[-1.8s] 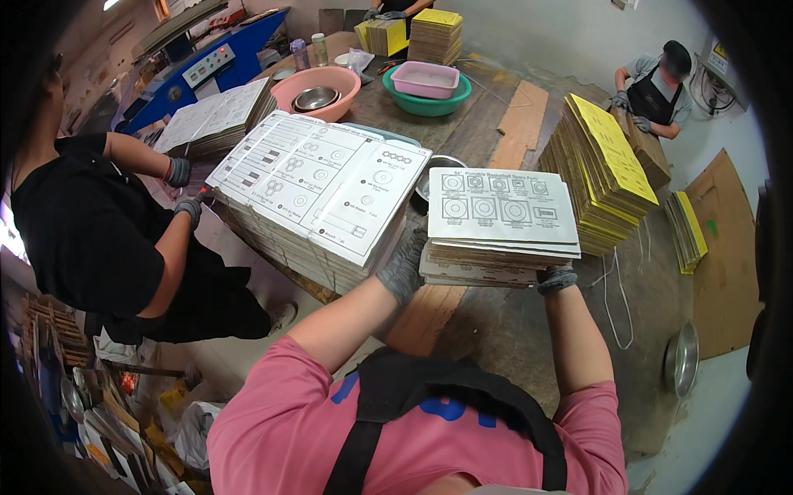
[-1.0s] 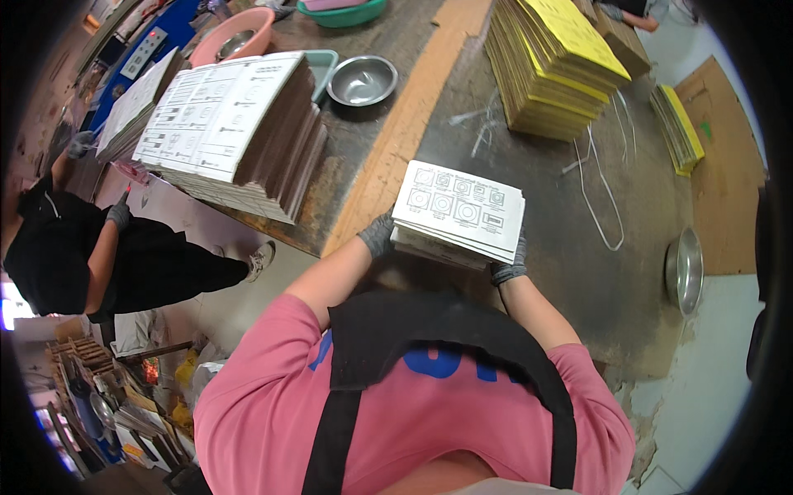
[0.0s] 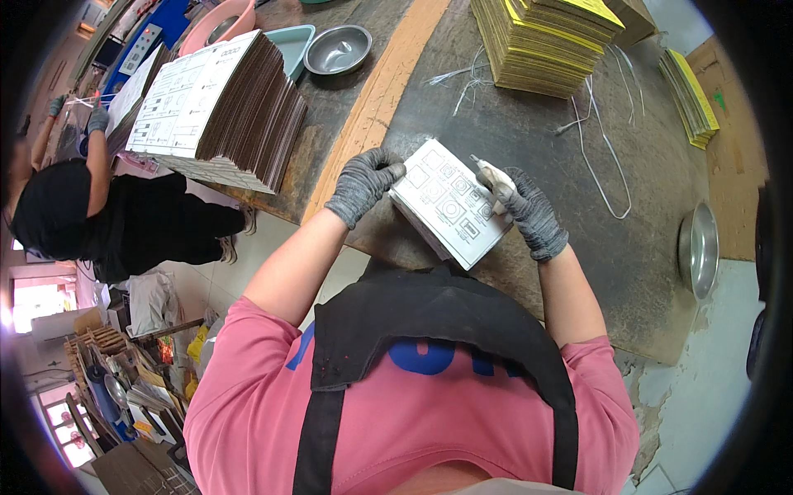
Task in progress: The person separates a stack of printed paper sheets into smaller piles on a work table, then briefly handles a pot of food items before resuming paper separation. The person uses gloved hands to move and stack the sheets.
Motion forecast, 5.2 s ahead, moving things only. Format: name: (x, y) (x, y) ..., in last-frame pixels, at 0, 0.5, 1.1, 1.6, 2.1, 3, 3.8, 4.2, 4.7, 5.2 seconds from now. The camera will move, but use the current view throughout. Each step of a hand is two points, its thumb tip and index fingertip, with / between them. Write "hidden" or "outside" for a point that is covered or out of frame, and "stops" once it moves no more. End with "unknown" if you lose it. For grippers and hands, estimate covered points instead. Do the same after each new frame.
stack of small printed sheets: (451, 203) (438, 204) (423, 197) (435, 190) (427, 189) (428, 189) (408, 190) (433, 188) hidden hidden
white pointed hand tool: (493, 174) (481, 166) (467, 155) (479, 166) (488, 174) (468, 180) (477, 182) (491, 183) hidden hidden
large tied bundle of printed boards: (221, 111) (221, 111) (221, 111) (221, 111) (221, 111) (221, 111) (221, 111) (221, 111) (220, 114) (219, 90)
left hand: (404, 169)/(399, 164) (401, 193)/(426, 191) (387, 158)/(425, 159) (403, 185)/(434, 188) (379, 178)/(387, 187) (418, 189)/(416, 175) (390, 178)/(403, 180) (343, 190)/(354, 195) (226, 173)/(253, 167) (263, 124)/(273, 127)
right hand: (495, 185)/(489, 181) (468, 179)/(457, 186) (472, 167)/(458, 162) (471, 187)/(461, 190) (482, 182)/(475, 181) (462, 190)/(456, 183) (474, 190)/(464, 192) (486, 190)/(479, 198) unknown

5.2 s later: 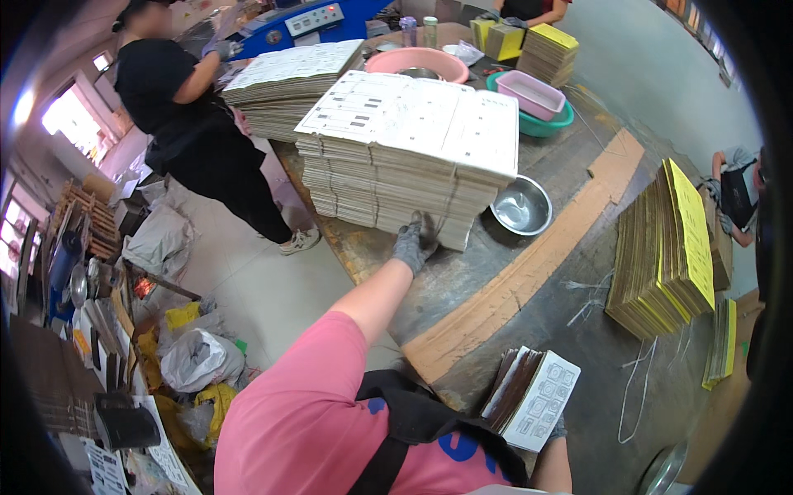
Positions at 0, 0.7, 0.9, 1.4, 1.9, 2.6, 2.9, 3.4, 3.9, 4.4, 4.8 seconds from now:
stack of small printed sheets: hidden (516, 381) (495, 340) (391, 239) (374, 233) (415, 234) (502, 326) (491, 356) (494, 363) (499, 368) (501, 369)
white pointed hand tool: hidden hidden hidden hidden (418, 241) (455, 251) (536, 338) (515, 360) (530, 366) (572, 308) (603, 311)
large tied bundle of printed boards: (404, 155) (420, 155) stops
left hand: (413, 215)/(415, 220) (450, 353)/(472, 354) (464, 335)/(479, 337) (369, 228)/(385, 236) (350, 213)/(367, 223) (404, 249)/(405, 215) (494, 344)/(487, 299) (483, 359)/(482, 346) (479, 359)/(474, 336) (472, 399)/(481, 358) (475, 397)/(487, 352)

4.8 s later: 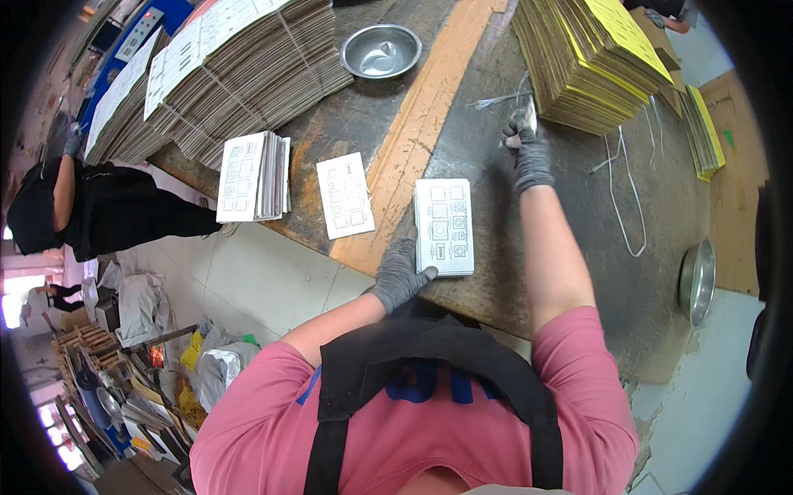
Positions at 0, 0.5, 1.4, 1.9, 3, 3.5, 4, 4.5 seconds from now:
white pointed hand tool: (530, 116) (480, 240) (469, 243) hidden (471, 236) (479, 238) (478, 241) (461, 252)
small printed sheet: hidden hidden hidden hidden (429, 184) (411, 132) stops
left hand: (433, 269)/(417, 216) (440, 262)/(428, 209) (441, 268)/(431, 210) (441, 267)/(431, 209) (405, 180)/(400, 181) (422, 226)/(407, 199) (427, 240)/(416, 208) (427, 241)/(419, 210)
right hand: (519, 115)/(513, 117) (478, 237)/(479, 239) (470, 241)/(466, 241) (443, 259)/(451, 255) (465, 240)/(467, 236) (474, 239)/(476, 236) (476, 239)/(477, 240) (457, 253)/(461, 249)

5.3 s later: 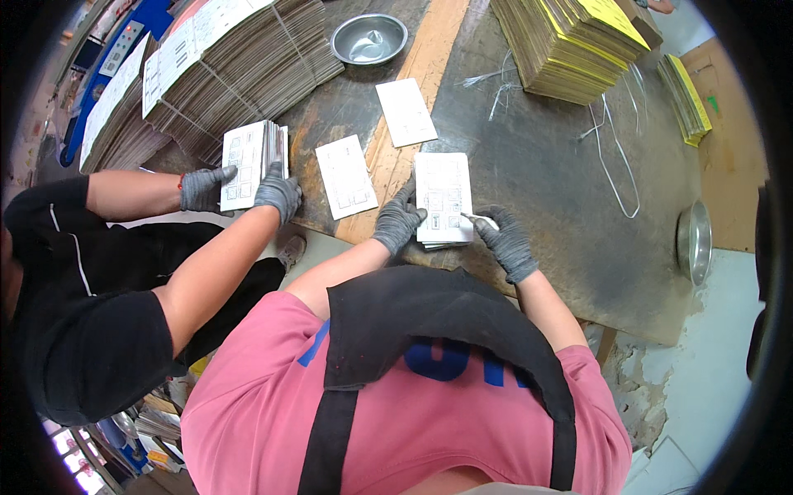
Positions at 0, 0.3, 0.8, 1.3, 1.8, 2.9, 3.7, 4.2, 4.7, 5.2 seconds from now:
white pointed hand tool: (481, 220) (502, 225) (491, 225) (468, 204) (462, 202) (499, 210) (475, 206) (462, 223) (460, 223) (485, 216)
small printed sheet: hidden (438, 144) (413, 121) stops
small printed sheet: hidden hidden (451, 183) (444, 187) (433, 183) (403, 96) (389, 94) stops
left hand: (428, 213)/(417, 185) (404, 154)/(399, 145) (416, 196)/(401, 182) (420, 213)/(409, 193) (424, 211)/(414, 190) (397, 125)/(388, 115) (429, 214)/(411, 182) (429, 213)/(412, 182) (433, 214)/(416, 180) (437, 216)/(409, 179)
right hand: (477, 224)/(478, 217) (498, 226)/(497, 225) (488, 228)/(487, 221) (464, 205)/(464, 200) (459, 200)/(459, 193) (496, 213)/(496, 208) (475, 205)/(475, 208) (461, 221)/(463, 217) (462, 218)/(462, 220) (482, 220)/(483, 212)

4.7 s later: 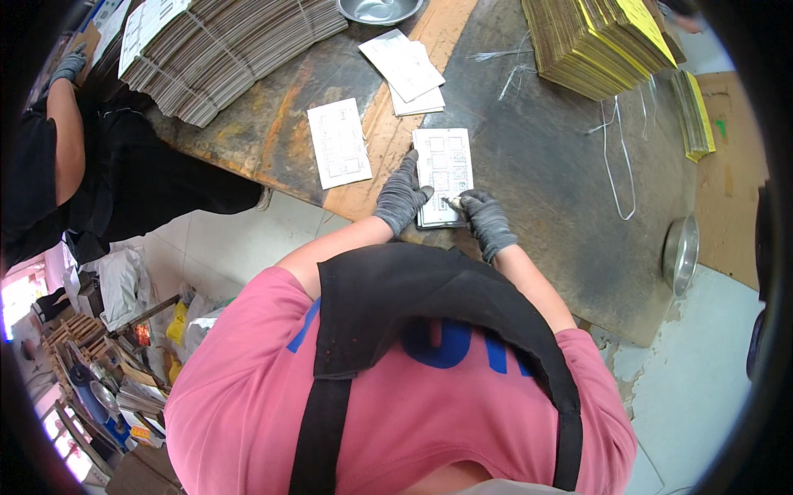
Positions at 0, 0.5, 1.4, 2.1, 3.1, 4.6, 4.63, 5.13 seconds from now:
white pointed hand tool: (456, 203) (484, 200) (491, 205) (455, 203) (474, 189) (518, 227) (518, 227) (507, 210)
left hand: (430, 190)/(414, 153) (433, 193)/(407, 151) (411, 149)/(396, 127) (425, 173)/(412, 143) (424, 175)/(414, 145) (425, 58)/(426, 61) (425, 56)/(427, 60) (389, 72)/(375, 69)
right hand: (460, 198)/(458, 200) (481, 204)/(482, 195) (488, 207)/(488, 201) (454, 201)/(453, 198) (470, 189)/(471, 186) (517, 228)/(514, 225) (517, 228)/(514, 225) (506, 212)/(507, 208)

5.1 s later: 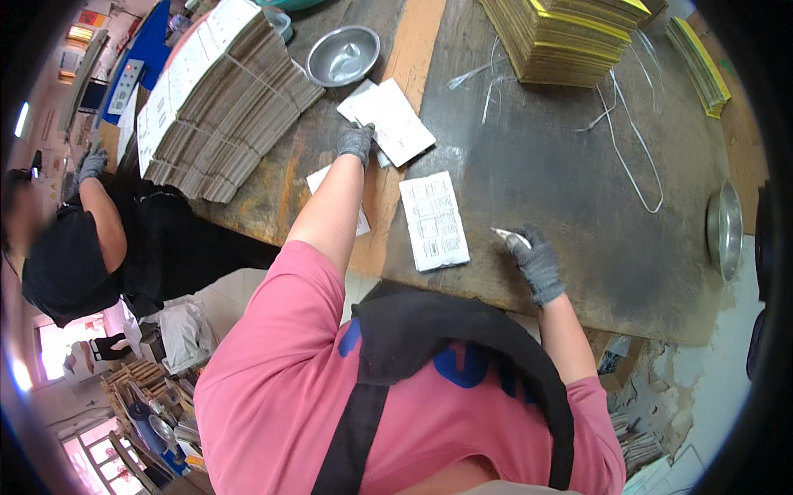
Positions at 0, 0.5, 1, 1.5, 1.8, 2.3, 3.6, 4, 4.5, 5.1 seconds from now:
stack of small printed sheets: (434, 222) (435, 221) (439, 221) (422, 226) (418, 228) (416, 231) (429, 234) stops
white pointed hand tool: (512, 236) (471, 223) (469, 227) (466, 231) (465, 232) (464, 231) hidden hidden hidden hidden
few small printed sheets: hidden hidden hidden hidden hidden hidden (444, 169) (470, 173) hidden hidden
left hand: (373, 124)/(362, 124) (414, 208)/(396, 178) (415, 206)/(408, 178) (406, 222)/(404, 217) (398, 224)/(397, 215) (396, 230)/(390, 220) (409, 162)/(418, 160) (460, 166)/(463, 163) (367, 205)/(332, 190) (330, 200)/(312, 183)
right hand: (508, 239)/(513, 233) (462, 224)/(471, 217) (468, 234)/(473, 222) (455, 253)/(461, 228) (456, 252)/(458, 231) (456, 251)/(455, 233) (539, 193)/(528, 193) (539, 202)/(532, 202) (562, 193)/(568, 183) (500, 204)/(498, 193)

